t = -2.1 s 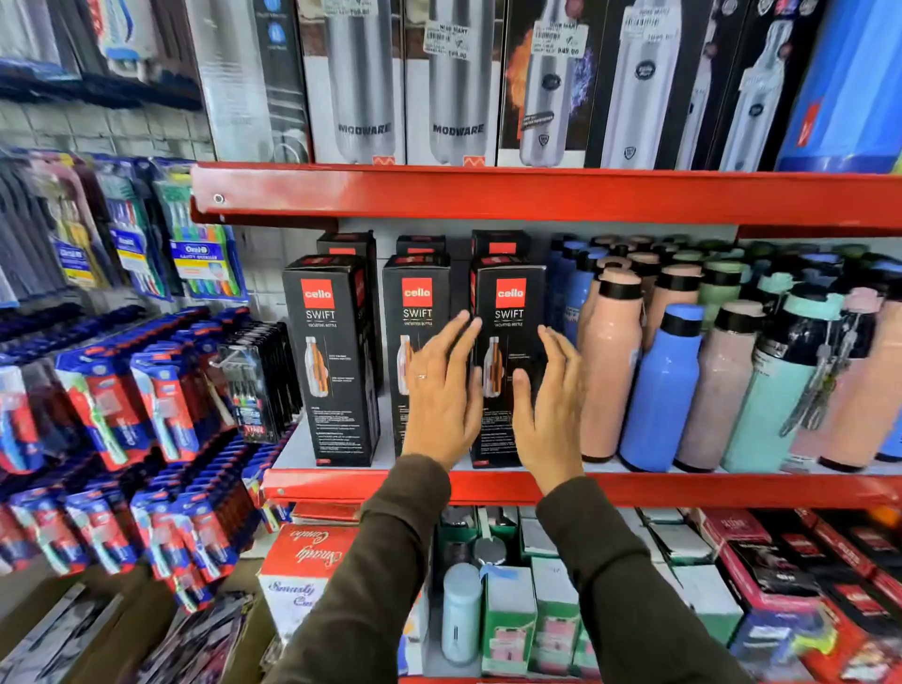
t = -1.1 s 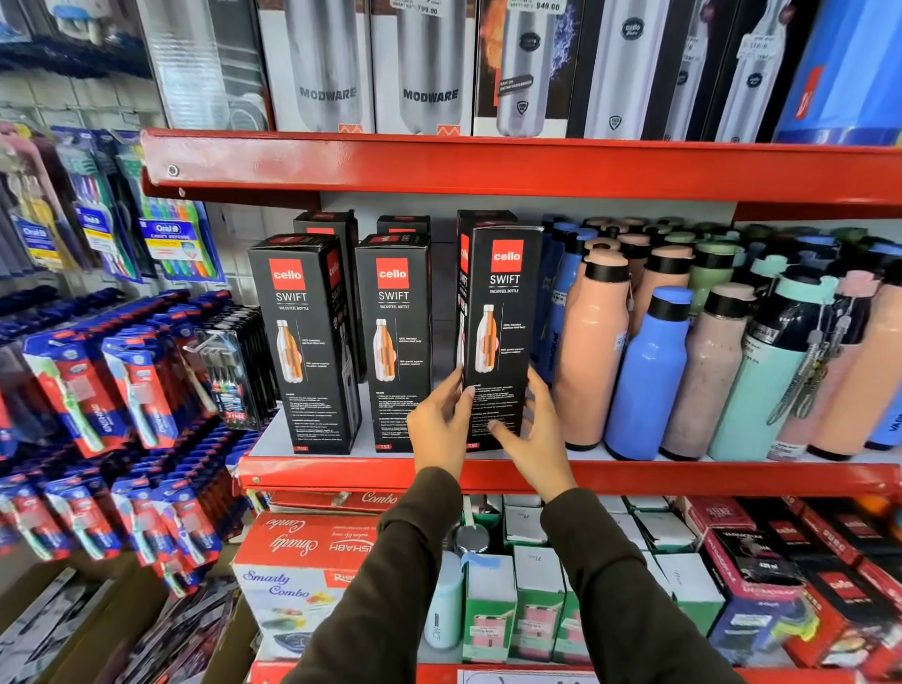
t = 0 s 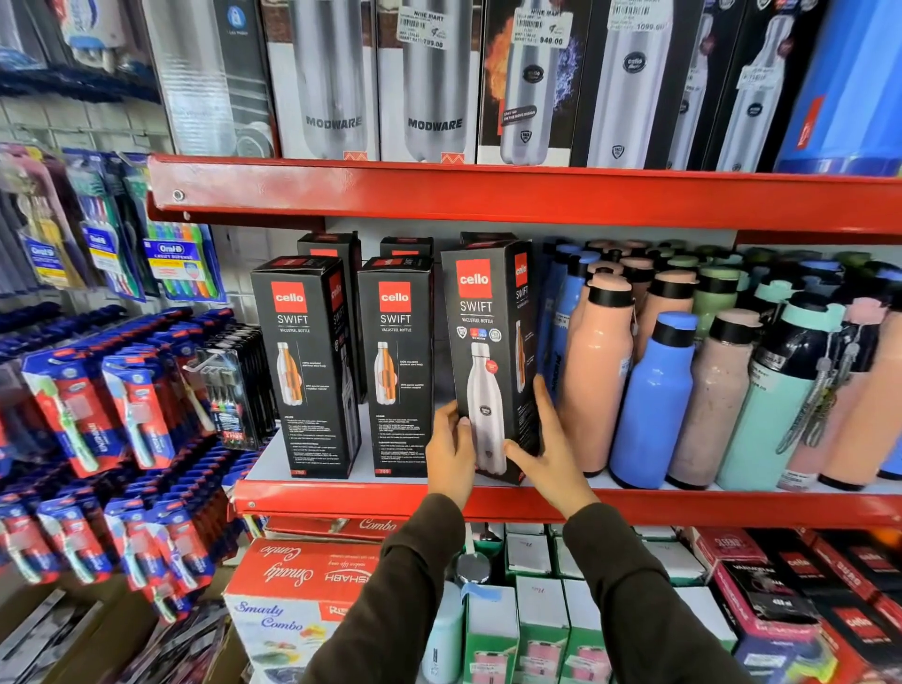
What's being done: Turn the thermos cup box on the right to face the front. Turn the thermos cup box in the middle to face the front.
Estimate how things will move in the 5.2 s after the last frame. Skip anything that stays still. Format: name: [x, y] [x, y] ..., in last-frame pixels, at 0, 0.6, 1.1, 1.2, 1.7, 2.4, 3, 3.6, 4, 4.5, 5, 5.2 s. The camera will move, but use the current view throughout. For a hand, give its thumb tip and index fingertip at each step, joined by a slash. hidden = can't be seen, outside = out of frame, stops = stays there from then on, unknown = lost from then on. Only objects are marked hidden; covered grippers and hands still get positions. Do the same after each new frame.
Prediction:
left hand: [462, 422]/[463, 408] [467, 433]/[464, 417] [469, 431]/[463, 414] [469, 431]/[463, 413] [432, 426]/[427, 404] [372, 421]/[368, 403] [364, 423]/[371, 411] [362, 422]/[356, 397] [373, 425]/[367, 407] [376, 428]/[369, 411] [361, 444]/[359, 415] [321, 436]/[322, 413]
right hand: [504, 444]/[535, 377] [509, 445]/[517, 385] [509, 441]/[520, 390] [509, 441]/[521, 398] [489, 432]/[493, 414] [419, 441]/[433, 401] [375, 448]/[433, 395] [380, 449]/[431, 384] [415, 440]/[433, 386] [425, 435]/[437, 388] [423, 447]/[430, 408] [391, 445]/[383, 414]

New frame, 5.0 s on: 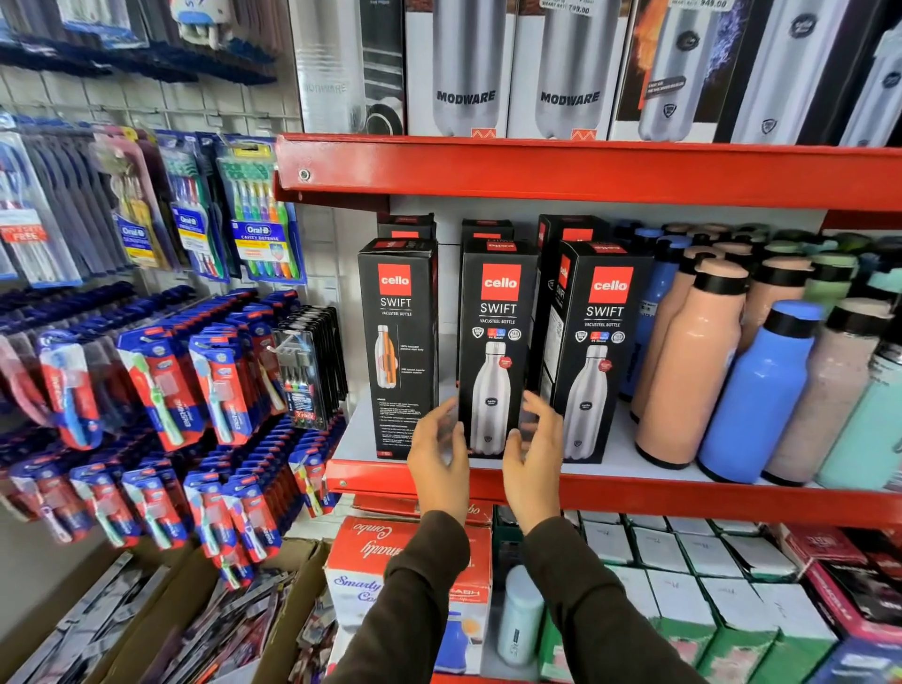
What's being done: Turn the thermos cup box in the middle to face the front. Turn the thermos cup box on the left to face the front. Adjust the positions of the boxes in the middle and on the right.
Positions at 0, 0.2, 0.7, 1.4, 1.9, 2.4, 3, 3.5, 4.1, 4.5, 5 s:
black Cello Swift bottle box: [400, 348] [400, 348] [405, 348] [388, 334] [393, 341] [389, 343] [393, 344] [389, 349] [384, 351] stops
left hand: [457, 429]/[455, 400] [421, 419]/[422, 397] [376, 410]/[373, 387] [342, 393]/[360, 380] [355, 392]/[351, 368] [362, 400]/[358, 380] [365, 396]/[361, 381] [357, 410]/[356, 397] [353, 418]/[348, 400] [383, 430]/[380, 405] [466, 402]/[454, 382]
right hand: [517, 433]/[524, 395] [490, 431]/[483, 399] [427, 431]/[433, 386] [363, 422]/[417, 367] [366, 427]/[422, 369] [393, 418]/[425, 366] [409, 413]/[418, 363] [409, 410]/[417, 376] [407, 422]/[415, 394] [490, 413]/[505, 383] [515, 409]/[524, 388]

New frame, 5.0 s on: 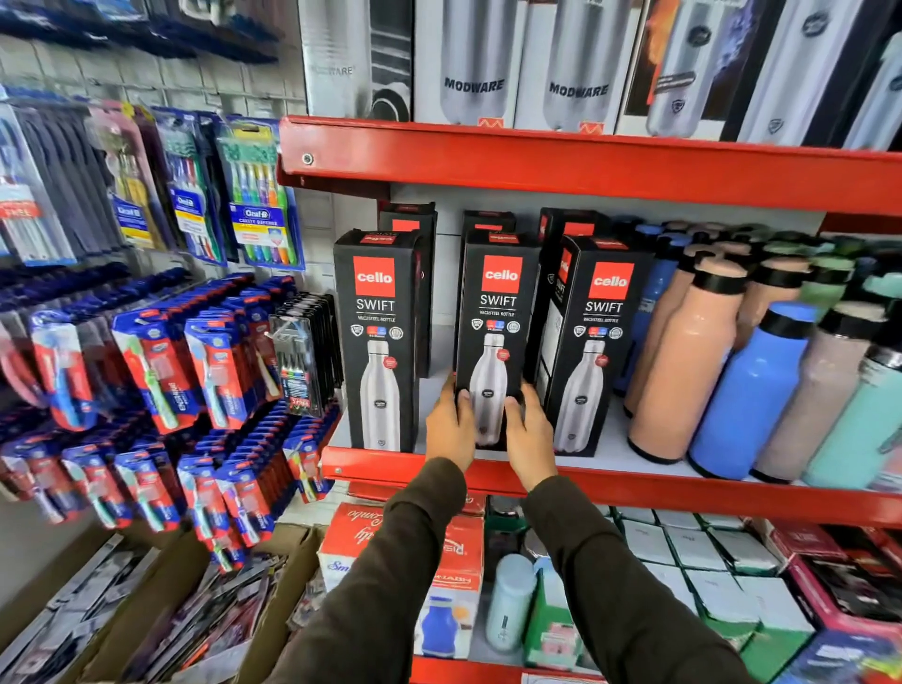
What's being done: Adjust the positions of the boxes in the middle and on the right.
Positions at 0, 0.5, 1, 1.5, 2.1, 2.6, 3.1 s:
left hand: [463, 393]/[452, 373] [458, 397]/[451, 379] [458, 409]/[451, 391] [494, 433]/[483, 402] [559, 402]/[545, 382] [556, 413]/[543, 390] [556, 421]/[544, 399]
right hand: [511, 401]/[521, 381] [507, 407]/[514, 385] [508, 419]/[515, 394] [587, 417]/[597, 393] [603, 401]/[610, 386] [604, 413]/[613, 395] [606, 424]/[613, 403]

